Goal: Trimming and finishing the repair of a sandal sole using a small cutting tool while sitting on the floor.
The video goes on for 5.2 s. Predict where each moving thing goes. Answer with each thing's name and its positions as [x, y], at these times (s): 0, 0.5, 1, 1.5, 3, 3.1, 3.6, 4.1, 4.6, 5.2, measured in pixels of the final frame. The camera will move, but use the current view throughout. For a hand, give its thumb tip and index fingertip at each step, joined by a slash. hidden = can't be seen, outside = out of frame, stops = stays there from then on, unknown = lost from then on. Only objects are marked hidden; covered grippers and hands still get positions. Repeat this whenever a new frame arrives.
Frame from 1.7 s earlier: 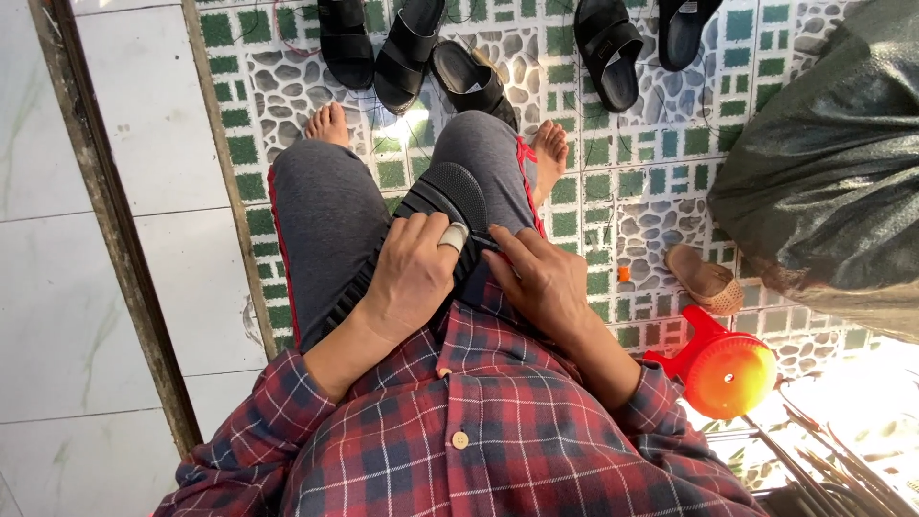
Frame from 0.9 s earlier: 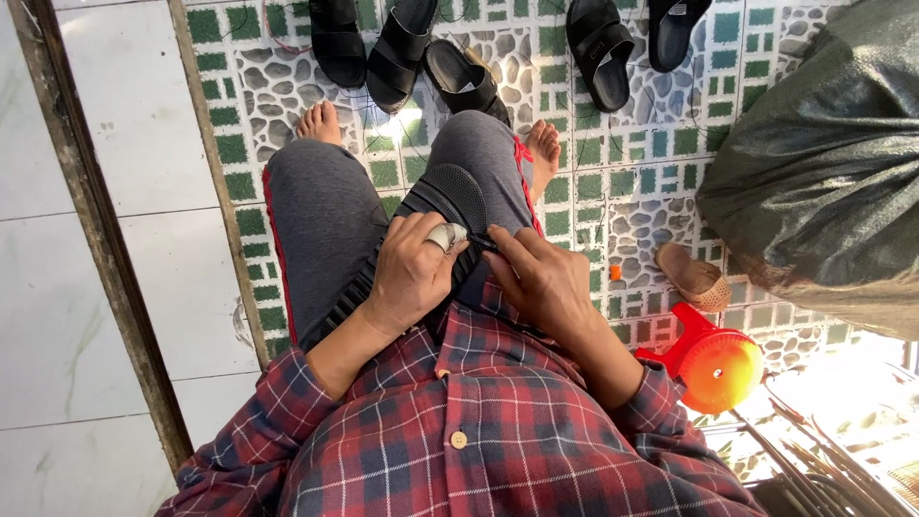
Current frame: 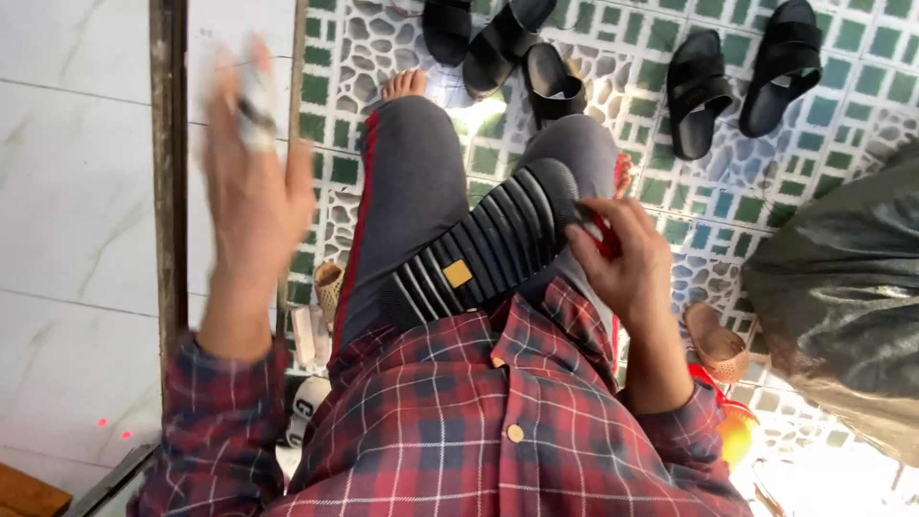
black slide sandal: [485, 250] [478, 255] [477, 234] [453, 213] [414, 145] [416, 123] [398, 90] [394, 89] [388, 94] [385, 84]
red-handled thread snips: [600, 233] [561, 155] [604, 214] [605, 203] [484, 134] [509, 146] [510, 133] [511, 120] [508, 120] [521, 87]
left hand: [295, 122]/[249, 53] [399, 294]/[383, 260] [379, 153]/[377, 150] [335, 147]/[352, 154] [293, 86]/[294, 34] [291, 61]/[282, 26] [243, 22]/[251, 36] [233, 35]/[249, 45] [229, 42]/[241, 51] [227, 59]/[233, 35]
right hand: [572, 229]/[583, 205] [533, 162]/[542, 135] [607, 208]/[598, 198] [619, 174]/[591, 173] [467, 107]/[473, 132] [481, 92]/[481, 120] [492, 84]/[503, 115] [504, 82]/[491, 96] [496, 82]/[494, 101] [496, 86]/[494, 86]

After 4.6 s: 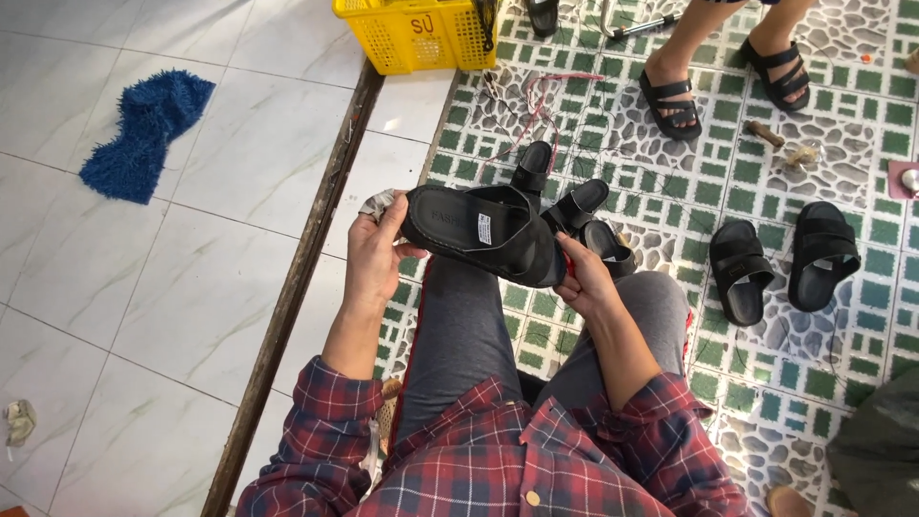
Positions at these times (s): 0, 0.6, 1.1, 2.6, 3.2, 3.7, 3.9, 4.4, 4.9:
black slide sandal: [482, 234] [482, 228] [467, 227] [462, 225] [460, 220] [460, 221] [462, 223] [461, 239] [459, 240]
red-handled thread snips: [566, 261] [577, 239] [577, 235] [581, 243] [579, 253] [578, 249] [578, 249] [583, 249] [587, 246]
left hand: [403, 196]/[406, 201] [394, 205]/[399, 194] [379, 223]/[373, 202] [370, 226]/[361, 204] [368, 225]/[362, 205] [369, 225]/[362, 205] [377, 235]/[364, 203] [382, 241]/[362, 235] [381, 239]/[367, 241]
right hand: [558, 235]/[556, 248] [557, 237]/[556, 238] [554, 245]/[555, 229] [558, 251]/[555, 226] [563, 241]/[554, 223] [563, 244]/[553, 225] [562, 246]/[553, 219] [562, 249]/[558, 224] [562, 254]/[562, 226]

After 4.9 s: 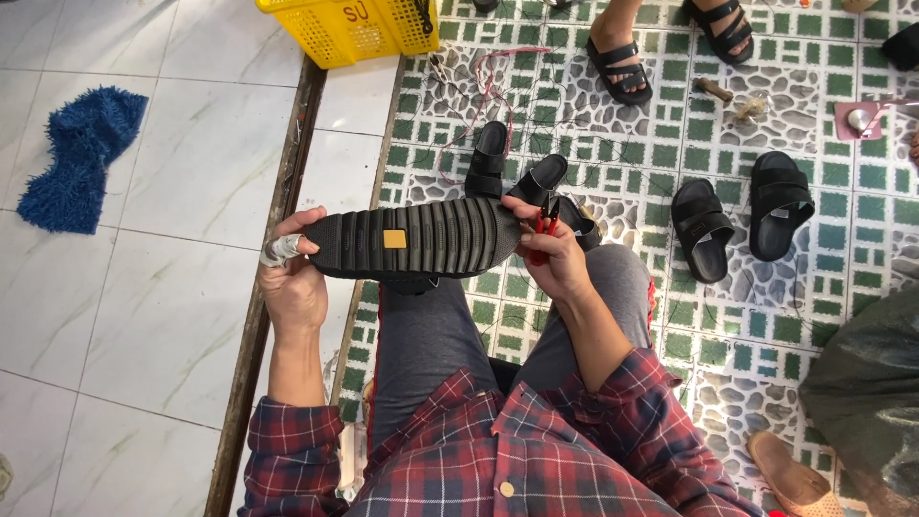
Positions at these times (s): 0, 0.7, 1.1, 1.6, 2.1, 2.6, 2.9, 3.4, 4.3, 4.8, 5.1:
black slide sandal: [411, 240] [417, 239] [440, 237] [447, 218] [446, 167] [450, 83] outside stops
red-handled thread snips: [544, 228] [542, 230] [552, 225] [559, 225] [589, 219] [614, 221] [613, 220] [601, 220] [596, 220] stops
left hand: [331, 248]/[315, 252] [345, 248]/[321, 235] [371, 251]/[349, 228] [375, 240]/[358, 220] [387, 189]/[372, 182] [391, 117]/[377, 123] [426, 112]/[418, 105] [442, 177]/[437, 171] [489, 239]/[474, 240] [489, 245]/[473, 245] [487, 246]/[486, 236]
right hand: [520, 239]/[517, 211] [520, 232]/[513, 207] [534, 219]/[525, 199] [546, 215]/[539, 198] [577, 206]/[569, 188] [606, 208]/[598, 188] [607, 205]/[598, 190] [600, 200]/[585, 197] [591, 202]/[577, 202] [588, 205]/[574, 205] [584, 201]/[571, 204]

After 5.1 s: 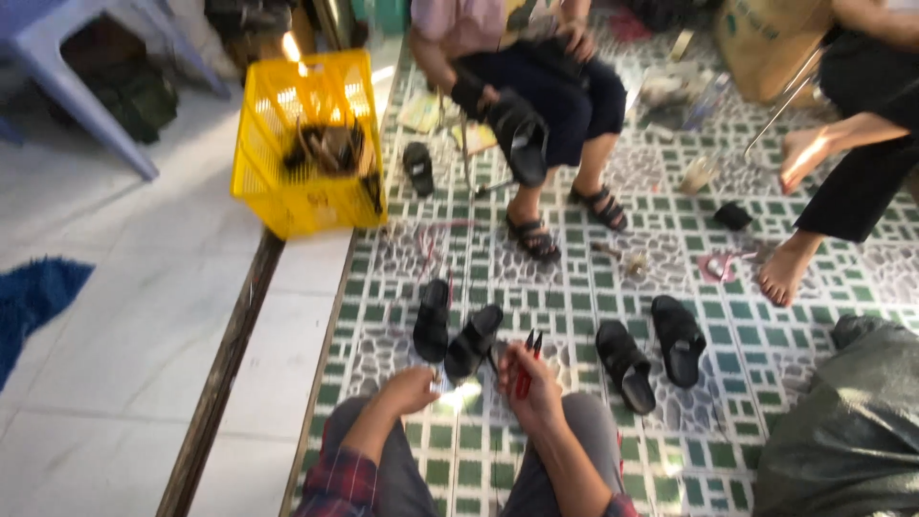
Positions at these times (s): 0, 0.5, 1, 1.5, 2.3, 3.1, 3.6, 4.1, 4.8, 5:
red-handled thread snips: [526, 365] [522, 367] [472, 243] [454, 161] [456, 334] [447, 313] [441, 313] [439, 314] [441, 314] [436, 335]
left hand: [438, 394]/[436, 384] [437, 395]/[431, 394] [434, 390]/[431, 389] [431, 383]/[428, 368] [444, 388]/[442, 385] [439, 389]/[401, 354] [442, 381]/[412, 355] [443, 389]/[403, 353] [444, 390]/[413, 358] [442, 405]/[404, 351]
right hand: [519, 348]/[509, 352] [508, 350]/[499, 355] [469, 250]/[468, 250] [460, 166]/[462, 160] [456, 337]/[461, 340] [437, 315]/[440, 320] [430, 315]/[434, 321] [431, 316]/[435, 321] [433, 319]/[438, 320] [431, 346]/[431, 330]

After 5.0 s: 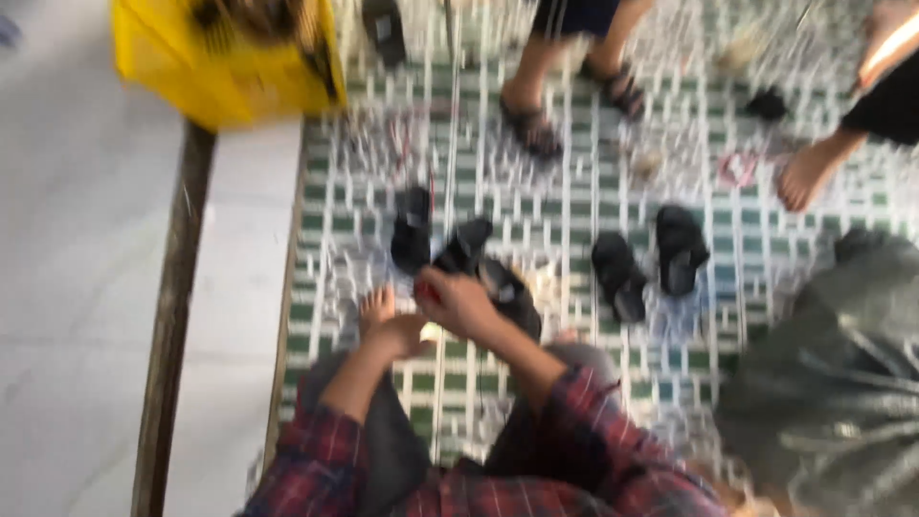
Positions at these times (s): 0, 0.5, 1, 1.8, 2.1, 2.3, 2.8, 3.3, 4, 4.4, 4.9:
black slide sandal: [510, 296] [510, 296] [506, 287] [480, 286] [442, 283] [433, 293] [412, 261] [389, 265] [393, 254] [386, 239] [393, 236]
red-handled thread snips: [427, 292] [523, 229] [511, 246] [496, 268] [503, 267] [509, 266] [526, 264] [513, 274] [523, 264] stops
left hand: [433, 345]/[387, 285] [425, 340]/[414, 330] [428, 343]/[418, 341] [426, 275]/[408, 265] [396, 250]/[403, 251] [415, 270]/[398, 254] [353, 262]/[342, 245] [330, 268]/[321, 243] [316, 248]/[321, 236] [304, 251]/[311, 246] [311, 249]/[315, 236]
right hand: [422, 305]/[420, 284] [503, 234]/[504, 227] [497, 307]/[493, 300] [490, 275]/[497, 274] [472, 324]/[459, 310] [466, 330]/[449, 311] [509, 261]/[505, 253] [491, 276]/[485, 259] [495, 261]/[489, 241] stops

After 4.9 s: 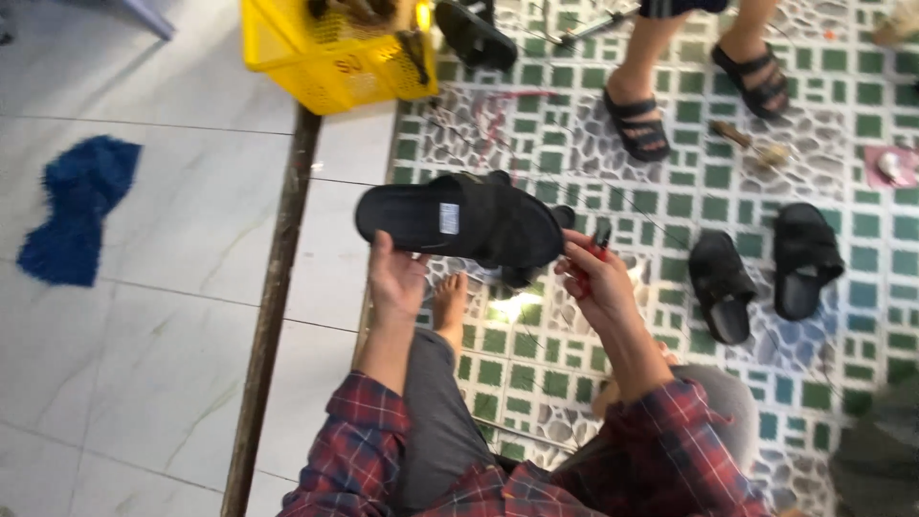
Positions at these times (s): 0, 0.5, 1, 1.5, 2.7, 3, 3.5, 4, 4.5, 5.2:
black slide sandal: [461, 221] [460, 228] [487, 244] [418, 325] [531, 378] [535, 392] [544, 392] [542, 393] [543, 394] [555, 406]
red-handled thread snips: [593, 256] [582, 255] [608, 248] [572, 332] [630, 485] outside [621, 510] [605, 490] [612, 483] [624, 467]
left hand: [385, 229]/[389, 217] [379, 233]/[382, 225] [409, 239]/[390, 218] [339, 264]/[315, 258] [575, 505]/[558, 508] [571, 471]/[567, 486] [575, 477]/[577, 481] [583, 489]/[582, 491] [581, 495]/[580, 498] [460, 446]/[479, 409]
right hand: [564, 248]/[560, 234] [556, 256]/[553, 241] [598, 223]/[579, 227] [547, 321]/[535, 315] [595, 478]/[592, 466] [629, 514]/[644, 474] outside/[624, 493] [605, 502]/[612, 483] [616, 504]/[620, 488] [576, 465]/[588, 433]

